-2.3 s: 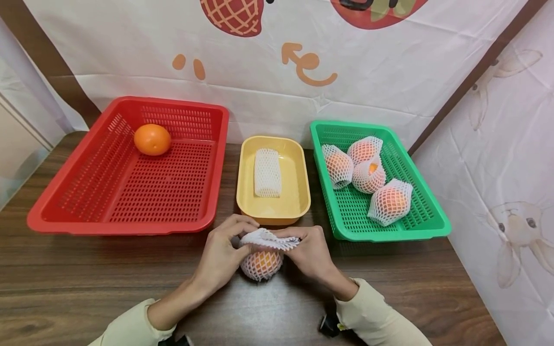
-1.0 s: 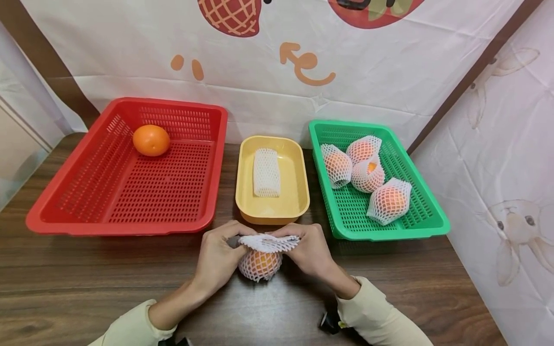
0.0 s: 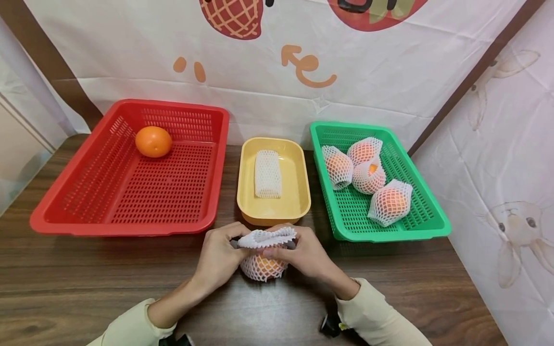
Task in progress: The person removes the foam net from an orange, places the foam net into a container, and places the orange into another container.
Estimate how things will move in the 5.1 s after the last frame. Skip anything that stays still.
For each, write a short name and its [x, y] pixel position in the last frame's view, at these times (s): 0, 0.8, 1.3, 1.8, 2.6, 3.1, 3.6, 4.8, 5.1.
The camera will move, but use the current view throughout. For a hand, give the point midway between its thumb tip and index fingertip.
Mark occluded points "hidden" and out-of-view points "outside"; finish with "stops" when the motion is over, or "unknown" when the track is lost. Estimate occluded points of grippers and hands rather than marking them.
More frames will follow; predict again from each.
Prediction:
white foam net: [264, 250] [268, 249] [263, 246] [269, 247] [267, 242] [269, 241] [270, 237] [282, 205] [279, 184]
left hand: [247, 245] [252, 246] [242, 235] [254, 244] [251, 237] [253, 243] [258, 241] [264, 265] [256, 253]
right hand: [253, 242] [259, 240] [259, 240] [265, 238] [262, 236] [260, 234] [262, 233] [279, 193] [281, 174]

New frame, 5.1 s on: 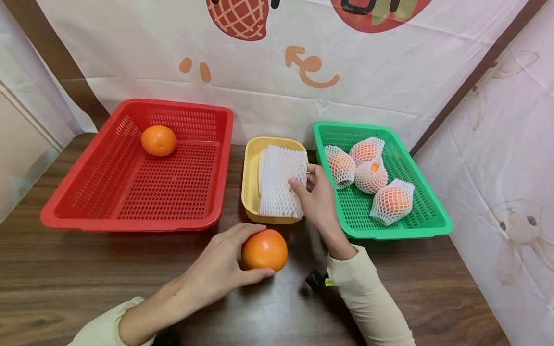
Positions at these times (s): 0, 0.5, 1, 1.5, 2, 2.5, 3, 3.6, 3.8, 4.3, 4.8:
orange: [265, 251] [243, 205] [196, 171] [181, 151] [197, 135] [202, 136] [202, 145] [203, 141] [205, 138] [202, 139] [197, 134]
white foam net: [282, 183] [282, 161] [283, 159] [281, 161] [281, 161] [287, 168] stops
orange: [394, 201] [394, 201] [394, 201] [394, 201] [394, 201] [394, 201] [394, 201] [393, 200] [392, 199] [389, 199] [395, 185]
white foam net: [393, 202] [393, 202] [393, 202] [393, 202] [393, 202] [393, 202] [393, 202] [390, 201] [390, 200] [386, 202] [391, 187]
left hand: [260, 250] [233, 207] [192, 172] [181, 150] [193, 135] [193, 138] [192, 145] [189, 139] [190, 136] [193, 133] [202, 110]
right hand: [284, 173] [284, 151] [285, 150] [266, 160] [264, 161] [287, 157] [351, 153] [387, 180] [385, 186] [378, 194] [384, 178]

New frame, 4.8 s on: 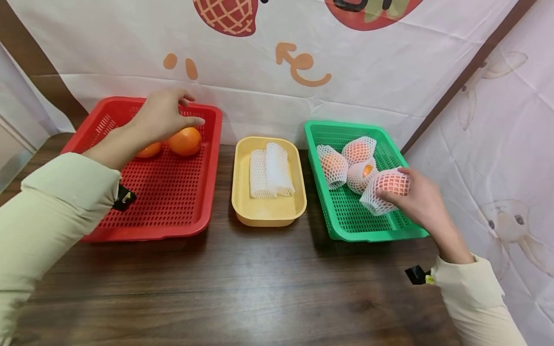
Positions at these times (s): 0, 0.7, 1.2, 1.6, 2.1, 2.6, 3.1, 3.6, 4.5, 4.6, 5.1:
orange: [389, 188] [345, 193] [290, 235] [268, 260] [259, 260] [257, 259] [259, 262] [250, 262] [261, 264] [259, 264] [251, 261]
white foam net: [384, 190] [341, 196] [288, 240] [268, 262] [258, 262] [256, 257] [259, 258] [251, 256] [261, 259] [260, 259] [252, 257]
left hand: [188, 109] [219, 158] [242, 224] [249, 259] [244, 251] [241, 246] [248, 249] [241, 241] [249, 247] [247, 246] [227, 246]
right hand: [376, 180] [333, 185] [281, 223] [260, 241] [258, 244] [253, 249] [257, 245] [247, 239] [255, 241] [254, 242] [246, 245]

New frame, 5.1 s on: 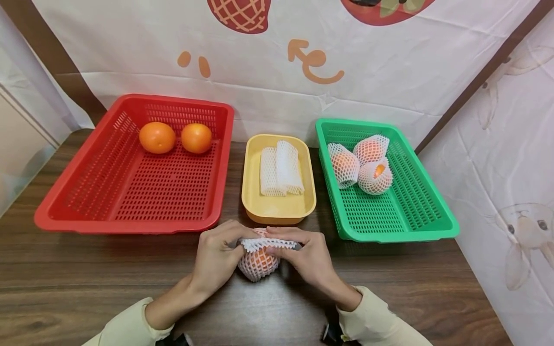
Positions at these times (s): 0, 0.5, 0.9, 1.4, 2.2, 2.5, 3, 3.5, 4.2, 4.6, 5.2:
orange: [260, 258] [268, 259] [271, 259] [263, 254] [275, 263] [267, 259] [267, 260] [273, 261] [268, 258] stops
white foam net: [261, 253] [270, 251] [272, 254] [266, 250] [276, 256] [269, 253] [269, 253] [274, 253] [269, 250] [271, 249] [266, 245]
left hand: [237, 241] [256, 238] [252, 245] [240, 242] [264, 247] [246, 241] [249, 240] [259, 249] [250, 239] [261, 246] [255, 242]
right hand: [255, 242] [267, 233] [267, 234] [258, 238] [270, 236] [265, 234] [264, 237] [265, 236] [266, 233] [266, 233] [256, 244]

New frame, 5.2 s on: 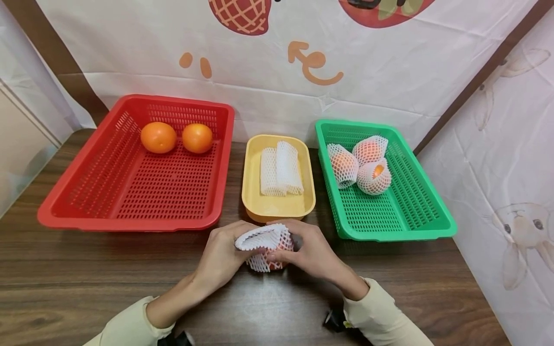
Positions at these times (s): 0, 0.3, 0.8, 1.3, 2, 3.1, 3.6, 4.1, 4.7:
orange: [268, 256] [269, 254] [268, 253] [266, 253] [266, 253] [263, 250] [247, 225] [191, 167] [158, 135]
white foam net: [266, 244] [265, 239] [265, 239] [268, 234] [268, 230] [287, 206] [285, 171] [280, 153] [270, 157]
left hand: [255, 241] [255, 236] [255, 239] [252, 238] [254, 237] [259, 247] [238, 224] [184, 165] [151, 125]
right hand: [256, 243] [258, 238] [264, 238] [262, 231] [259, 235] [276, 216] [280, 181] [273, 162] [263, 163]

